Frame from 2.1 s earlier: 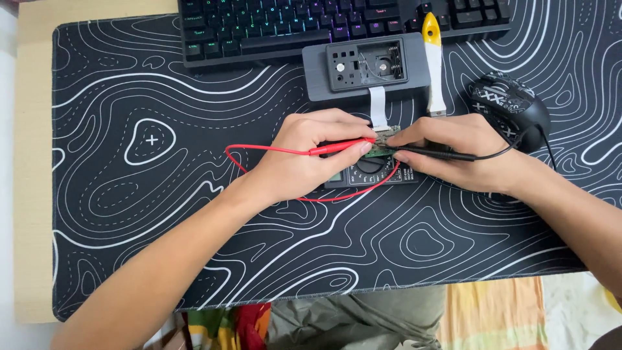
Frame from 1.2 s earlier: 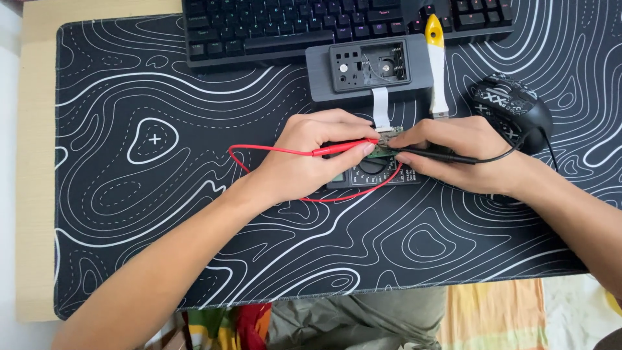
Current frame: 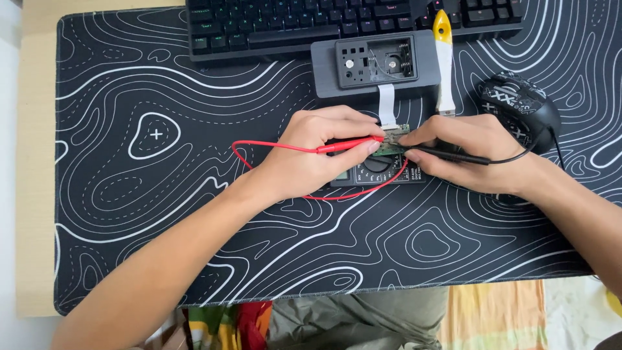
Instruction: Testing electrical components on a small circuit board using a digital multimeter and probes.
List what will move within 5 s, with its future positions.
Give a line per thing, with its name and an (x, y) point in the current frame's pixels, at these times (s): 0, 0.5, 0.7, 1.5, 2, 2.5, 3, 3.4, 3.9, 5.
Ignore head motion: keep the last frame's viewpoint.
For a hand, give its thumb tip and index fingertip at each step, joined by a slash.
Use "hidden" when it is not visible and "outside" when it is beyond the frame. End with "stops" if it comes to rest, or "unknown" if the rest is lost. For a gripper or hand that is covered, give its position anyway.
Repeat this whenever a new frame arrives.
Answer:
right hand: (413, 161)/(403, 145) (410, 161)/(400, 145) (409, 162)/(399, 145) (410, 163)/(401, 146) (410, 150)/(402, 141) (412, 152)/(405, 145) (412, 148)/(404, 141) (413, 158)/(404, 140) stops

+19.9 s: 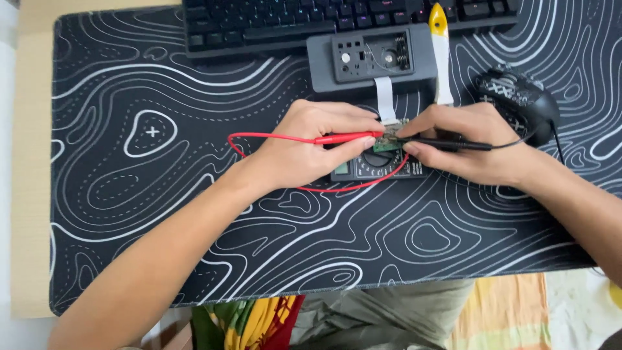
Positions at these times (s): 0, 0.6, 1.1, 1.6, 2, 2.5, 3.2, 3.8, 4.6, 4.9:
black multimeter probe: (449, 143) (450, 141) (447, 144) (453, 137) (453, 134) (443, 134) (446, 131) stops
left hand: (372, 140)/(386, 132) (371, 141)/(385, 132) (372, 141)/(386, 130) (367, 142)/(379, 133) (368, 144)/(380, 137) (373, 145)/(385, 136) (370, 148)/(387, 137) (363, 149)/(388, 146) (374, 151)/(383, 143) (373, 153)/(385, 141)
right hand: (410, 150)/(401, 135) (409, 149)/(402, 134) (408, 149)/(400, 133) (411, 139)/(407, 130) (411, 137)/(405, 128) (404, 140)/(395, 126) stops

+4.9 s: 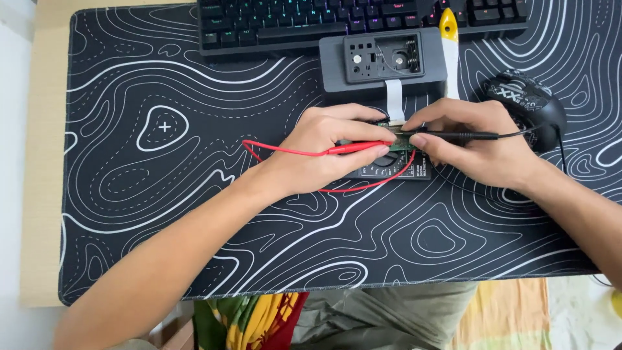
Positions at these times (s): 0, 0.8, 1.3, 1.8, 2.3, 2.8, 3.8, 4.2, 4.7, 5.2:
black multimeter probe: (457, 135) (460, 114) (459, 112) (457, 118) (455, 118) (461, 120) (456, 123) (462, 124) (456, 124) (465, 125)
right hand: (414, 141)/(407, 129) (421, 124)/(413, 122) (422, 123)/(411, 123) (419, 129)/(408, 126) (418, 128)/(408, 125) (426, 126)/(413, 121) (421, 132)/(408, 125) (426, 134)/(409, 125) (421, 133)/(405, 128) (427, 130)/(414, 123)

